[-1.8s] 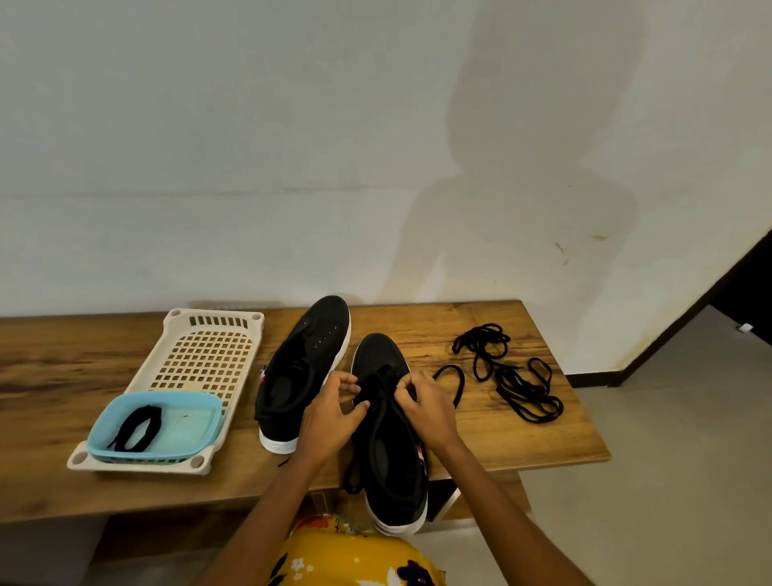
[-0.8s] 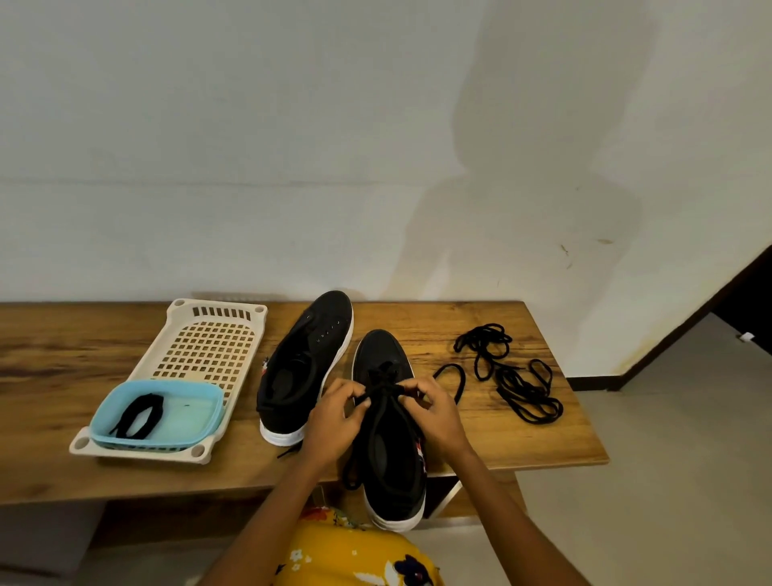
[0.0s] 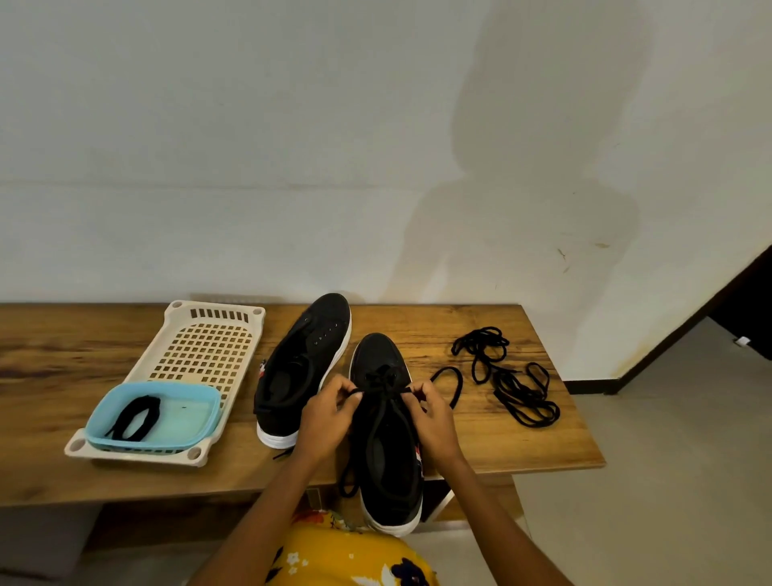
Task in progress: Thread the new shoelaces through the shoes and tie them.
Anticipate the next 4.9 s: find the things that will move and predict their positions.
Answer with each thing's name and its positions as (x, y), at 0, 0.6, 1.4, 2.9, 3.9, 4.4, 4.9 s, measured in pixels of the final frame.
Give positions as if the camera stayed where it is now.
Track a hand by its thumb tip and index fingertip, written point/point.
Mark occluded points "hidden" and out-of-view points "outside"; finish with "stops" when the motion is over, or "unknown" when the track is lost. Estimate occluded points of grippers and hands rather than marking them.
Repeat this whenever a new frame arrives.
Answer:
left hand: (358, 395)/(356, 398) (363, 397)/(355, 391) (371, 406)/(355, 379) (365, 404)/(369, 405) (359, 404)/(365, 412) (349, 392)/(347, 398) (366, 419)/(349, 400)
right hand: (403, 391)/(401, 401) (393, 401)/(389, 400) (400, 401)/(394, 402) (406, 405)/(399, 410) (410, 407)/(398, 411) (394, 418)/(404, 404) (397, 412)/(401, 415)

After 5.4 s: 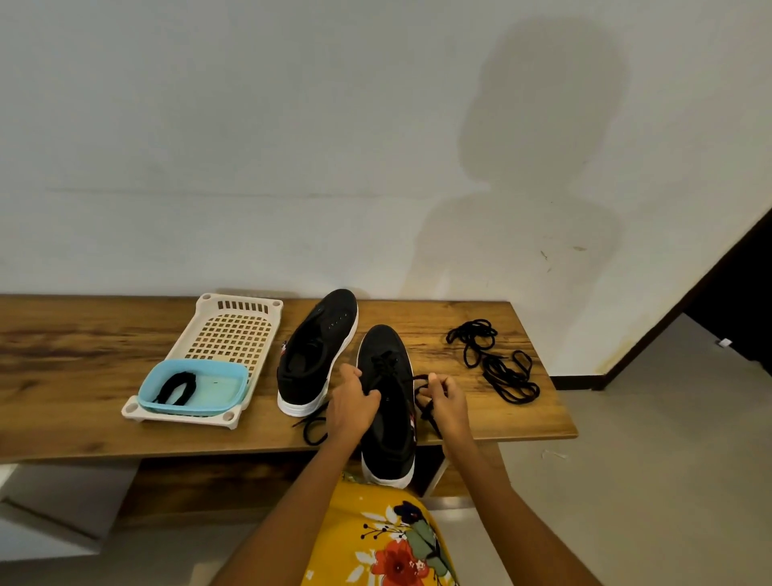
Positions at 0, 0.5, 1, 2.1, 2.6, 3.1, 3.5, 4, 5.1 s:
black shoelace: (403, 379) (388, 372) (390, 368) (426, 264) (397, 253) (419, 236) (443, 257) (461, 234) (425, 230)
left hand: (372, 391)/(358, 374) (374, 380)/(360, 357) (375, 368)/(360, 352) (447, 238)/(445, 243) (396, 200)/(408, 198) (427, 131)/(437, 132) (427, 142)/(441, 143) (440, 260)/(462, 231) (448, 121)/(461, 144)
right hand: (428, 374)/(422, 384) (400, 383)/(410, 356) (398, 376)/(414, 359) (478, 170)/(427, 188) (413, 241)/(414, 261) (413, 184)/(405, 193) (417, 194)/(451, 222) (475, 112)/(488, 155) (426, 195)/(402, 206)

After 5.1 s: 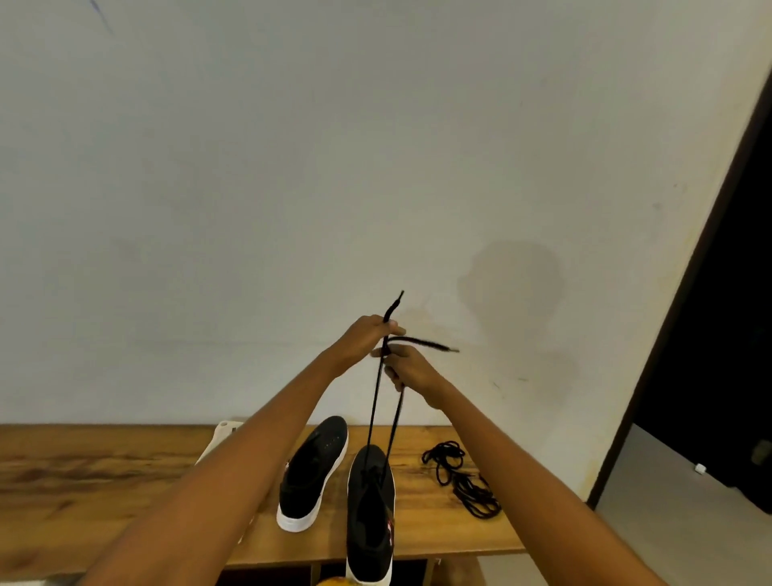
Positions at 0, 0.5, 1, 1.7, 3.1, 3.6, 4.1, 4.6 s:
black shoelace: (387, 375) (408, 382) (401, 386) (398, 421) (374, 484) (372, 489) (371, 489) (369, 482)
left hand: (396, 322)/(405, 329) (396, 346)/(395, 384) (390, 329)/(405, 369) (344, 367)/(354, 389) (334, 477)/(327, 486) (358, 487)/(363, 474) (350, 486)/(349, 487) (358, 481)/(357, 489)
right hand: (387, 355)/(375, 362) (403, 343)/(397, 355) (407, 355)/(407, 352) (487, 391)/(490, 373) (460, 468)/(455, 467) (388, 487)/(389, 485) (388, 483)/(394, 486) (377, 465)/(369, 469)

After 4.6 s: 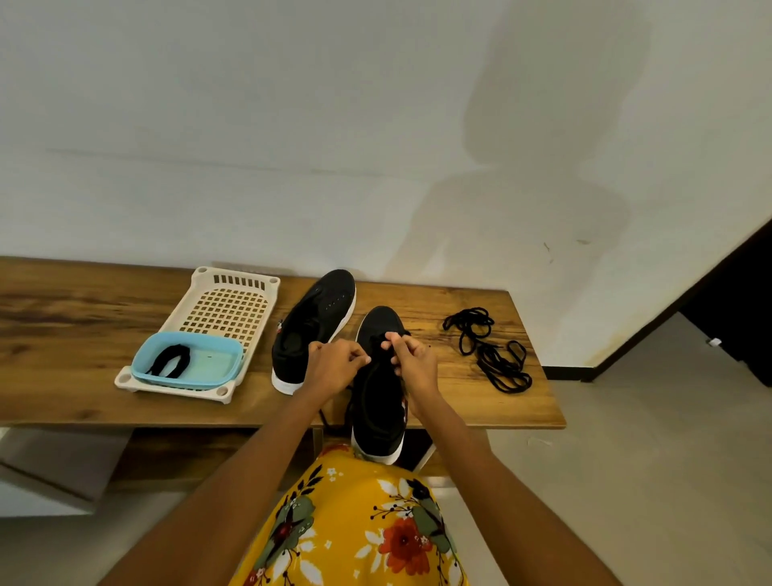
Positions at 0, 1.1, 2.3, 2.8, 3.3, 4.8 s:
black shoelace: (381, 354) (385, 350) (383, 354) (372, 341) (378, 341) (419, 364)
left hand: (368, 352)/(366, 359) (376, 358)/(383, 351) (380, 353)/(394, 339) (334, 290)/(339, 273) (309, 265)/(305, 269) (391, 365)/(391, 367)
right hand: (393, 337)/(382, 340) (385, 346)/(384, 357) (392, 351)/(393, 349) (389, 356)/(390, 354) (396, 358)/(396, 357) (480, 335)/(470, 326)

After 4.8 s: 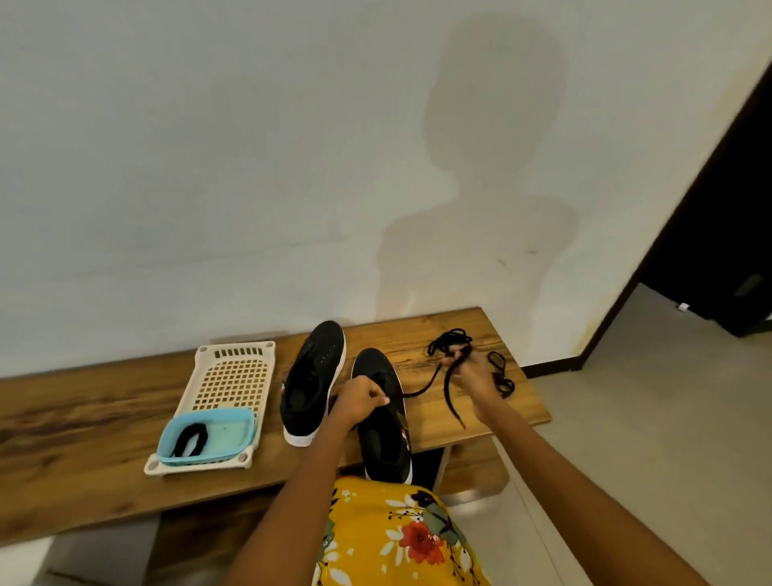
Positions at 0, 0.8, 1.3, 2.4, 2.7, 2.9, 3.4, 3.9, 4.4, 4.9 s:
black shoelace: (410, 393) (390, 390) (399, 378) (380, 387) (380, 388) (381, 388) (388, 387) (387, 395) (391, 406) (401, 387)
left hand: (386, 399)/(387, 401) (370, 392)/(381, 394) (378, 385)/(380, 389) (374, 391)/(377, 384) (374, 390)/(372, 385) (375, 391)/(377, 385) (377, 393)/(381, 384) (381, 392)/(378, 384) stops
right hand: (455, 357)/(446, 350) (398, 382)/(403, 392) (410, 331)/(406, 347) (386, 386)/(376, 391) (383, 383)/(380, 393) (384, 382)/(382, 388) (401, 362)/(396, 370) (394, 401)/(395, 408) (395, 419)/(402, 423) (433, 349)/(422, 359)

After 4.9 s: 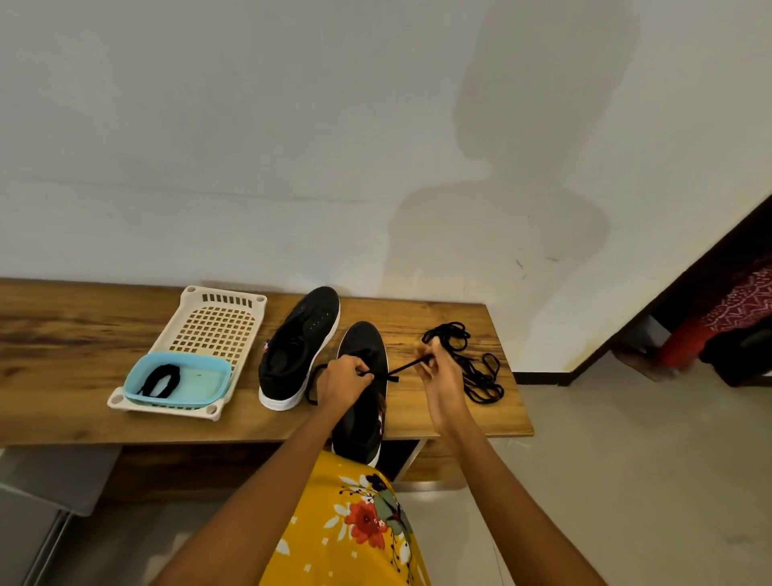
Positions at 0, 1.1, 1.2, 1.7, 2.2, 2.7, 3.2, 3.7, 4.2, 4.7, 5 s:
black shoelace: (388, 373) (376, 375) (376, 374) (379, 381) (370, 380) (377, 373) (371, 372) (360, 360) (371, 371) (375, 373) (371, 368)
left hand: (371, 372)/(367, 370) (367, 377)/(366, 377) (367, 379)/(368, 375) (366, 378)/(367, 377) (359, 375)/(365, 371) (367, 376)/(371, 366) (374, 374)/(372, 370) (285, 287)/(305, 300) (369, 379)/(371, 368) (368, 365)/(369, 365) (369, 372)/(369, 365)
right hand: (431, 342)/(416, 350) (381, 375)/(380, 382) (379, 375)/(379, 381) (387, 340)/(378, 337) (373, 368)/(367, 374) (404, 347)/(398, 352) (371, 381)/(368, 367) (376, 377)/(373, 369) (374, 375)/(367, 371) (368, 381)/(369, 372) (373, 367)/(377, 368)

